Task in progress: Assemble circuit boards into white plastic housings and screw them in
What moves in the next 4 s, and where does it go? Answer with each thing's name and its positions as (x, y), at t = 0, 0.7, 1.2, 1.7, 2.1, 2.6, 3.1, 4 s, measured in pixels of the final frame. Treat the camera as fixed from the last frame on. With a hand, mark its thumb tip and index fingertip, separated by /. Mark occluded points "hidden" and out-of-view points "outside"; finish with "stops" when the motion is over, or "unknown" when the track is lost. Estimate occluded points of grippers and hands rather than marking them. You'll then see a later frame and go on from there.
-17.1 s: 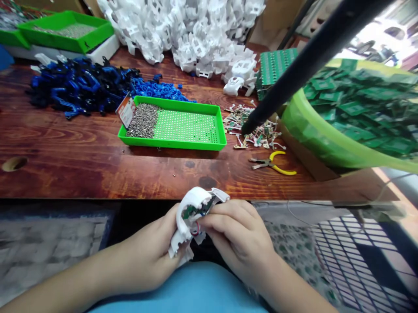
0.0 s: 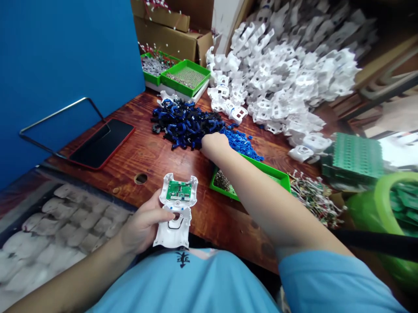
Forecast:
white plastic housing: (176, 210) (166, 200) (165, 200) (173, 199) (195, 208) (213, 222) (216, 224) (219, 225)
green circuit board: (179, 190) (167, 183) (165, 182) (173, 181) (196, 190) (216, 203) (219, 205) (222, 206)
small blue plastic button: hidden hidden hidden (217, 221) (217, 221) (217, 235) stops
left hand: (178, 213)/(179, 189) (167, 205)/(169, 181) (167, 205)/(169, 186) (174, 205)/(171, 178) (198, 218)/(190, 191) (213, 249)/(215, 204) (224, 244)/(218, 205) (230, 241)/(224, 204)
right hand: (199, 150)/(202, 144) (192, 162)/(194, 157) (189, 161)/(191, 158) (224, 225)/(218, 225) (216, 226)/(218, 219) (220, 242)/(217, 233) (219, 238)/(218, 228) (225, 236)/(221, 234)

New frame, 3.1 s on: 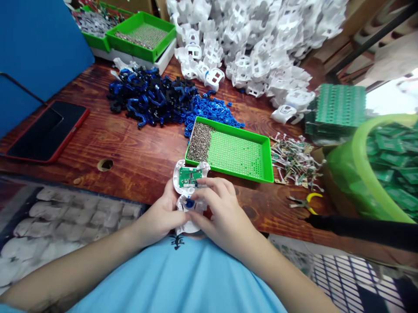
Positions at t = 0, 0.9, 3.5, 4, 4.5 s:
white plastic housing: (189, 196) (192, 196) (211, 201) (209, 199) (207, 198)
green circuit board: (190, 177) (193, 177) (207, 181) stops
small blue plastic button: (190, 203) (190, 204) (220, 211) (216, 209) (212, 207)
small circuit board with red and white wires: hidden hidden (226, 198) (215, 198) hidden
right hand: (192, 209)/(191, 199) (197, 206)/(193, 205) (220, 212)/(223, 190) (219, 209)/(217, 196) (249, 206)/(241, 195)

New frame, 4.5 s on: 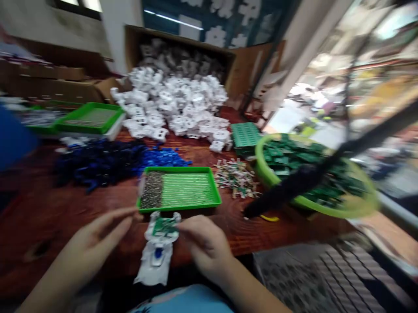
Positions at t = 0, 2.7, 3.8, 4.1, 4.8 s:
small circuit board with red and white wires: hidden (174, 235) (172, 243) (169, 243) (168, 244)
right hand: (186, 236)/(173, 229) (183, 244)/(180, 229) (183, 243)/(177, 238) (182, 243)/(173, 240) (174, 259)/(170, 240)

